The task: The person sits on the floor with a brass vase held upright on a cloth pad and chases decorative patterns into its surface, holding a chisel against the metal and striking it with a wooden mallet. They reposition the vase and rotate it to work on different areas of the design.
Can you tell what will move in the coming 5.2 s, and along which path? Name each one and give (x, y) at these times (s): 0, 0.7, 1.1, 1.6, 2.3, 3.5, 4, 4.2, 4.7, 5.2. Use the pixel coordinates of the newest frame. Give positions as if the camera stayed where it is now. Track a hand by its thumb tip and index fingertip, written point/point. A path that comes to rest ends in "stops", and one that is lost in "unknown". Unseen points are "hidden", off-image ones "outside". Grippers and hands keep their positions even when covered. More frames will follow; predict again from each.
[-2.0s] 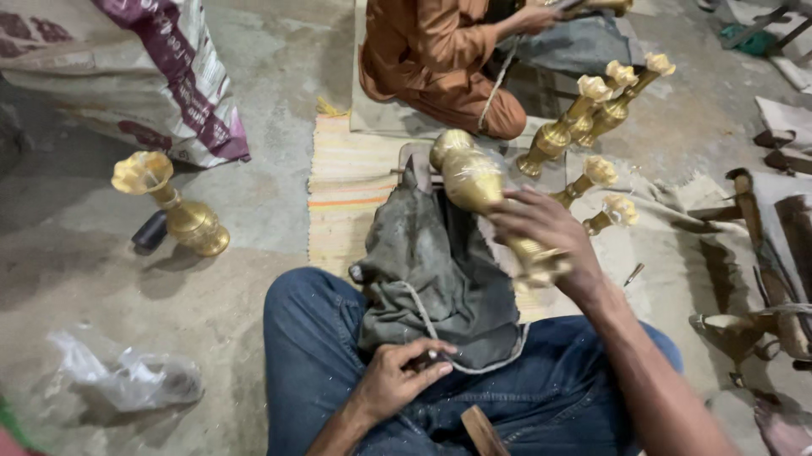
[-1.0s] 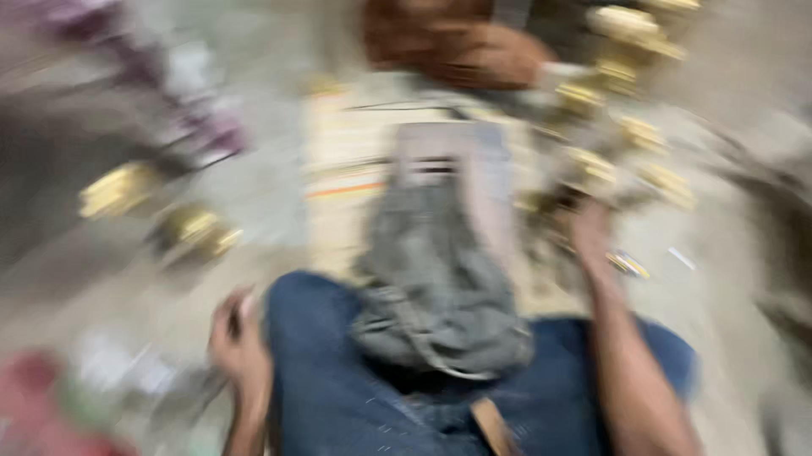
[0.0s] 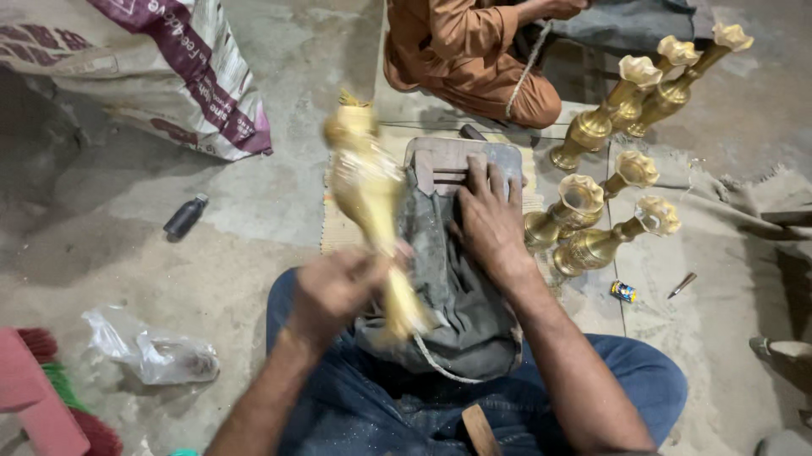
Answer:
engraved brass vase: (374, 209) (460, 245) (461, 238) (464, 227) (456, 235) (452, 248) (452, 255) (456, 251) stops
metal chisel: hidden hidden hidden hidden (490, 322) (422, 144) (475, 120) (490, 129) (499, 130) (506, 135)
wooden mallet: (481, 432) (481, 432) (481, 432) (481, 432) (481, 432) (481, 432) (481, 432) (481, 432) (467, 433) (577, 210)
thin white rope: (431, 361) (431, 361) (431, 332) (429, 336) (518, 338) (474, 293) stops
left hand: (390, 269)/(403, 245) (436, 324)/(457, 293) (423, 360)/(431, 345) (440, 371)/(437, 356) (523, 334)/(521, 322) (427, 146)/(424, 124) (487, 133)/(485, 102) (497, 143)/(494, 111) (503, 143)/(502, 113) (516, 146)/(513, 107)
right hand: (454, 218)/(460, 191) (473, 175)/(478, 143) (462, 156)/(460, 155) (454, 133)/(459, 146) (450, 148)/(450, 158) (490, 160)/(480, 161) (485, 160)/(475, 158) (493, 160)/(484, 142) (479, 408)/(476, 404) (554, 219)/(565, 181)

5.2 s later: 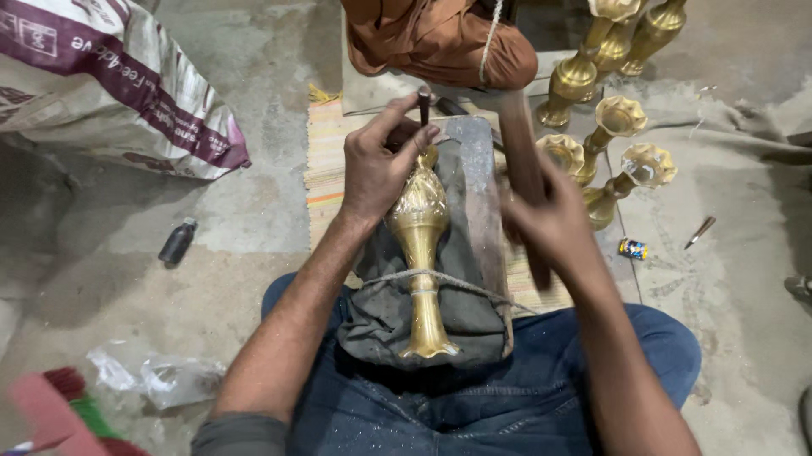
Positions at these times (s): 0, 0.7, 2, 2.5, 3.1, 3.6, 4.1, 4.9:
engraved brass vase: (421, 241) (421, 241) (421, 241) (421, 241) (416, 240) (413, 260) (424, 264) (428, 257)
metal chisel: (424, 117) (442, 114) (454, 115) (442, 123) (370, 306) (367, 184) (358, 183) (425, 131)
wooden mallet: (525, 184) (501, 96) (526, 86) (521, 105) (449, 144) (449, 153) (458, 159) (462, 154)
thin white rope: (447, 279) (447, 279) (447, 279) (447, 279) (438, 277) (441, 211) (463, 203) (463, 203)
left hand: (437, 127)/(424, 84) (447, 129)/(439, 93) (456, 132)/(455, 102) (449, 133)/(439, 102) (395, 318)/(382, 299) (386, 188)/(377, 175) (369, 191)/(365, 165) (434, 145)/(424, 109)
right hand: (493, 200)/(506, 154) (486, 128)/(513, 93) (530, 96)/(544, 59) (531, 114)/(536, 76) (409, 157)/(417, 154) (399, 170)/(420, 173) (435, 171)/(444, 176) (441, 162)/(449, 157)

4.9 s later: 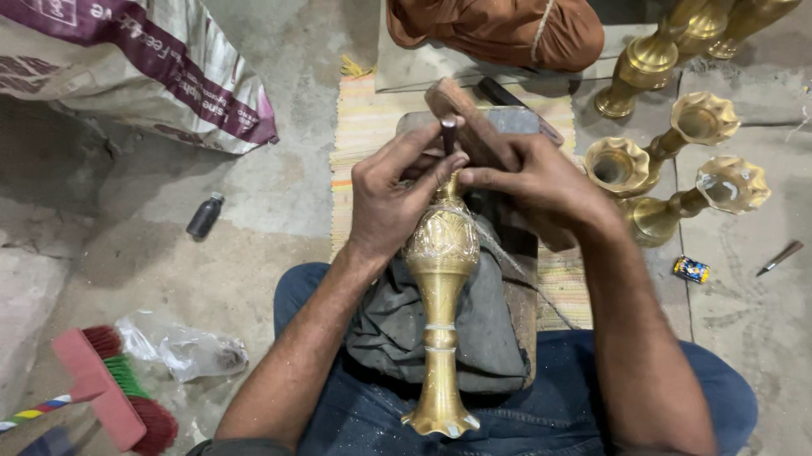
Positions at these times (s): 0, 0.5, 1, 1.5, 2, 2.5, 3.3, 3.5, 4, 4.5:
metal chisel: (449, 144) (459, 148) (457, 136) (462, 142) (460, 135) (464, 130) (458, 138) (458, 135) stops
wooden mallet: (497, 158) (568, 96) (597, 100) (588, 76) (581, 87) (580, 107) (584, 111) (585, 111) (570, 59) (552, 71)
left hand: (458, 160)/(449, 117) (463, 169)/(456, 133) (458, 159)/(454, 116) (464, 167)/(459, 120) (465, 161)/(460, 118) (465, 159)/(458, 119) (465, 160)/(460, 121) (462, 161)/(456, 121) (463, 162)/(460, 125) (462, 155)/(453, 119)
right hand: (467, 177)/(479, 167) (553, 126)/(566, 71) (588, 116)/(610, 85) (581, 102)/(608, 76) (584, 118)/(597, 83) (573, 121)/(590, 89) (565, 126)/(577, 99) (573, 128)/(585, 100) (575, 90)/(588, 66) (548, 96)/(558, 67)

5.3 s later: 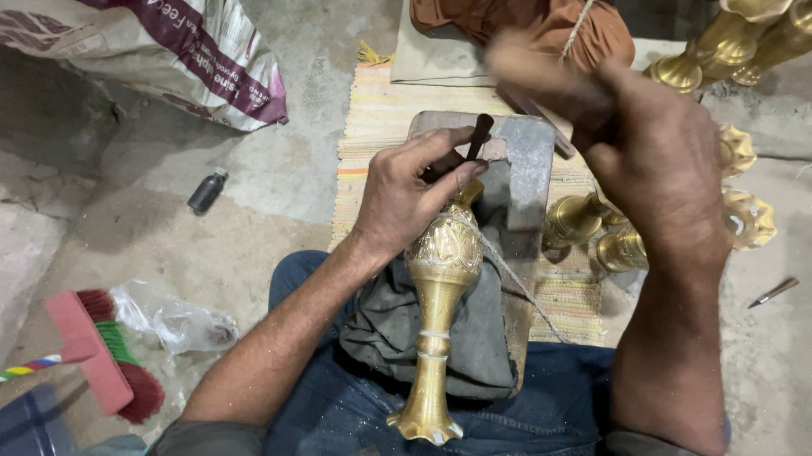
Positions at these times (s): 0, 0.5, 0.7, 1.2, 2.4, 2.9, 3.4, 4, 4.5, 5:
metal chisel: (477, 143) (473, 149) (477, 143) (475, 144) (472, 150) (475, 146) (471, 147) (471, 148) (464, 153) (460, 154)
wooden mallet: (581, 94) (584, 124) (561, 108) (554, 88) (538, 115) (562, 78) (536, 103) (539, 89) (526, 113) (517, 114)
left hand: (477, 170)/(474, 134) (477, 172)/(475, 131) (477, 170)/(474, 133) (476, 174)/(475, 139) (474, 176)/(480, 135) (471, 176)/(475, 136) (469, 177)/(477, 139) (467, 178)/(477, 143) (463, 180)/(475, 146) (456, 180)/(468, 142)
right hand: (580, 127)/(586, 96) (581, 126)/(582, 101) (563, 133)/(576, 99) (563, 134)/(570, 109) (542, 130)/(549, 105) (539, 124)/(558, 104) (524, 131)/(542, 89) (532, 124)/(550, 109) (530, 134)/(548, 109) (516, 146)/(526, 112)

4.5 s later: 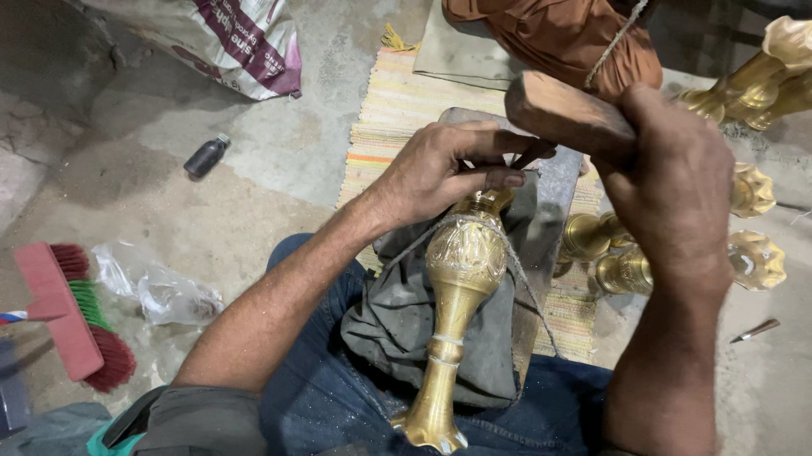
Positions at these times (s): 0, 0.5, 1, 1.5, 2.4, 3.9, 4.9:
metal chisel: (524, 158) (520, 158) (393, 136) (474, 160) (553, 160) (572, 174) (571, 175)
wooden mallet: (590, 125) (582, 125) (499, 172) (537, 202) (659, 149) (655, 162) (641, 157)
left hand: (519, 186)/(536, 152) (510, 185)/(530, 147) (402, 147)/(405, 114) (480, 187)/(480, 140) (549, 192)/(559, 150) (568, 199)/(580, 154) (563, 200)/(580, 156)
right hand: (589, 148)/(616, 125) (575, 158)/(593, 124) (495, 219)/(511, 190) (507, 212)/(505, 219) (647, 184)/(679, 142) (653, 171)/(684, 148) (645, 180)/(670, 157)

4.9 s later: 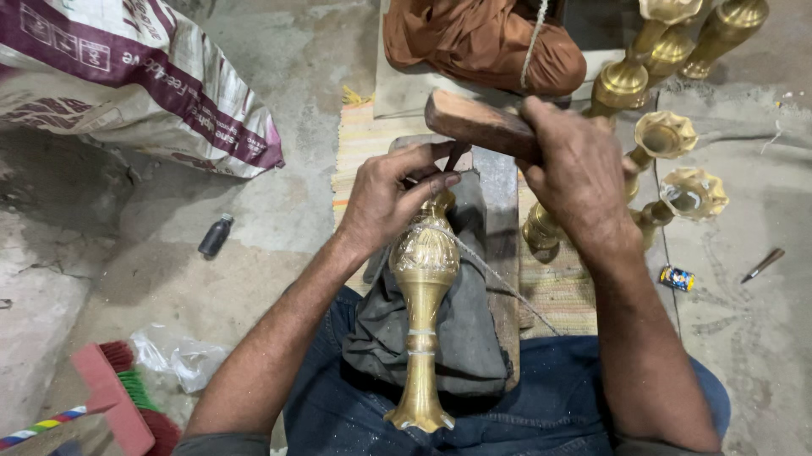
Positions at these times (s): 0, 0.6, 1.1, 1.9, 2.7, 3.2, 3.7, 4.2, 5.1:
metal chisel: (452, 161) (447, 163) (447, 163) (447, 164) (447, 164) (448, 161) (447, 164) (447, 160) (433, 160)
wooden mallet: (514, 133) (532, 122) (521, 130) (517, 137) (531, 103) (512, 122) (529, 135) (509, 99) (525, 131)
left hand: (452, 181)/(455, 145) (446, 188)/(445, 151) (447, 186)/(446, 153) (447, 182)/(444, 149) (450, 185)/(445, 152) (449, 184)/(446, 148) (451, 181)/(447, 146) (447, 185)/(443, 149) (438, 184)/(436, 146)
right hand: (525, 150)/(533, 127) (547, 136)/(546, 108) (524, 145)/(533, 120) (526, 146)/(532, 130) (527, 132)/(536, 108) (527, 145)/(537, 119) (528, 138)/(535, 116) (515, 146)/(523, 117) (522, 126)/(529, 112)

